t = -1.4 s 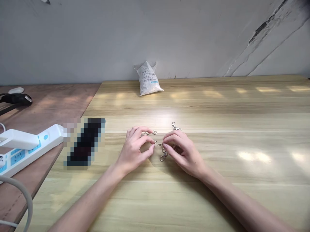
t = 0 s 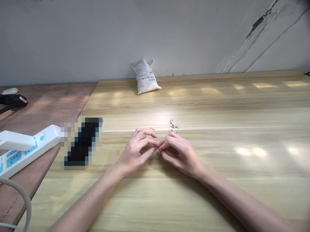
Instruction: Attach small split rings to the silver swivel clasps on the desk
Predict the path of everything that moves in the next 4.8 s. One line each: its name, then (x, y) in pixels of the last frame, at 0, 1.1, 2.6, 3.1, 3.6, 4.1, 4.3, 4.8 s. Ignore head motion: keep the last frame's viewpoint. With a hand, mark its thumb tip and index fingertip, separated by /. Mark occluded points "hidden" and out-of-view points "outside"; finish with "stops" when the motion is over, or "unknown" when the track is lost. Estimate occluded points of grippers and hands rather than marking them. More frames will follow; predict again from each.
left hand: (154, 146)/(158, 148) (153, 142)/(157, 142) (154, 142)/(155, 145) (155, 143)/(157, 145) (158, 144)/(158, 147) (157, 144)/(158, 150) (155, 143)/(157, 147) (152, 143)/(153, 143)
right hand: (164, 150)/(163, 154) (163, 146)/(162, 149) (164, 141)/(167, 149) (166, 140)/(169, 147) (168, 139)/(170, 147) (166, 142)/(168, 150) (164, 143)/(166, 150) (161, 146)/(162, 149)

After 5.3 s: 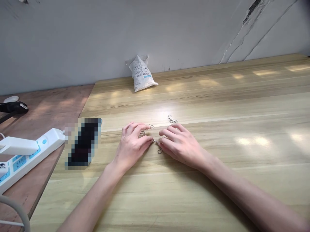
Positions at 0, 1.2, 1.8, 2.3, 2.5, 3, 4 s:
small split ring: (154, 140) (156, 138) (157, 142) (158, 145) (158, 146) (157, 144) hidden
left hand: (151, 138)/(152, 140) (152, 140)/(157, 139) (156, 147)/(158, 148) stops
right hand: (162, 140)/(163, 146) (160, 143)/(161, 149) (161, 148)/(162, 150) (161, 145)/(162, 149) stops

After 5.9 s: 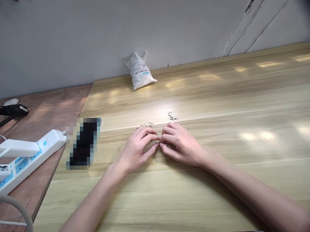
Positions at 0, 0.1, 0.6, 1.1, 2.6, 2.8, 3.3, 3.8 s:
left hand: (156, 144)/(159, 141) (156, 145)/(159, 142) (156, 144)/(160, 140) (155, 142)/(157, 140) (156, 144)/(158, 145) (157, 144)/(159, 145) (159, 145)/(162, 139) (138, 137)/(139, 132)
right hand: (161, 144)/(163, 147) (161, 144)/(163, 147) (160, 144)/(163, 147) (160, 142)/(157, 144) (168, 139)/(166, 140) (170, 134)/(168, 137) (172, 132)/(169, 131) (164, 142)/(164, 141)

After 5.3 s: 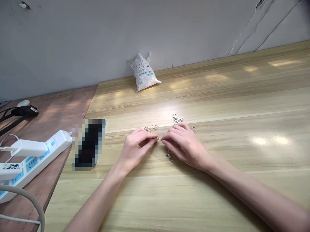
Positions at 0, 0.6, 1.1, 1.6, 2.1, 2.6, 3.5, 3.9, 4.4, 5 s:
small split ring: hidden hidden hidden (176, 122) (184, 111) (167, 132) (161, 138) (161, 140) (161, 140) hidden
right hand: (165, 140)/(164, 143) (166, 142)/(162, 143) (166, 142)/(163, 144) (179, 123)/(178, 126) (187, 114)/(186, 116) (172, 134)/(171, 136) (166, 140)/(166, 144) (165, 141)/(165, 146) (165, 138)/(165, 143) (166, 145)/(159, 149)

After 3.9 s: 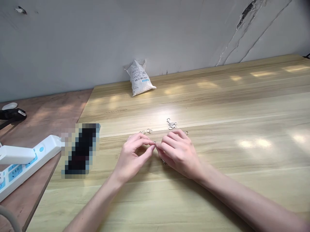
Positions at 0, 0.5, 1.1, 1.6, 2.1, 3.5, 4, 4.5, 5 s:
silver swivel clasp: (163, 160) (163, 160) (163, 160) (163, 160) (163, 160) (161, 157) (165, 144) hidden hidden
left hand: (153, 146)/(155, 147) (149, 145)/(151, 147) (149, 145)/(150, 146) (138, 141)/(140, 143) (149, 143)/(148, 130) (146, 146)/(151, 132) (139, 142)/(141, 129) (145, 135)/(147, 131) (146, 133)/(150, 134)
right hand: (159, 145)/(159, 150) (159, 143)/(159, 148) (160, 149)/(153, 153) (181, 123)/(178, 124) (181, 122)/(175, 121) (172, 197)/(159, 165) (185, 149)/(177, 136) (167, 144)/(162, 142) (168, 140)/(166, 143)

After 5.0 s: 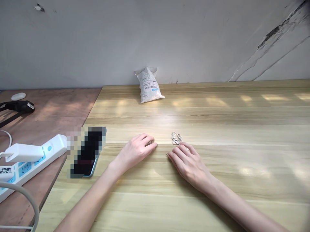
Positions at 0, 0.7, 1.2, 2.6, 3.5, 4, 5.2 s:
small split ring: hidden (159, 143) (156, 139) hidden hidden hidden (163, 125)
small silver clasp: hidden (165, 144) (160, 142) hidden hidden hidden (162, 129)
left hand: (152, 146)/(155, 147) (157, 147)/(160, 149) (155, 140)/(157, 140) (162, 145)/(164, 145) (162, 147)/(166, 146) (161, 148)/(161, 147) (147, 142)/(148, 140)
right hand: (172, 156)/(170, 158) (169, 147)/(166, 147) (163, 143)/(162, 143) (165, 147)/(162, 145) (164, 150)/(160, 149) (165, 150)/(160, 149) (179, 135)/(176, 133)

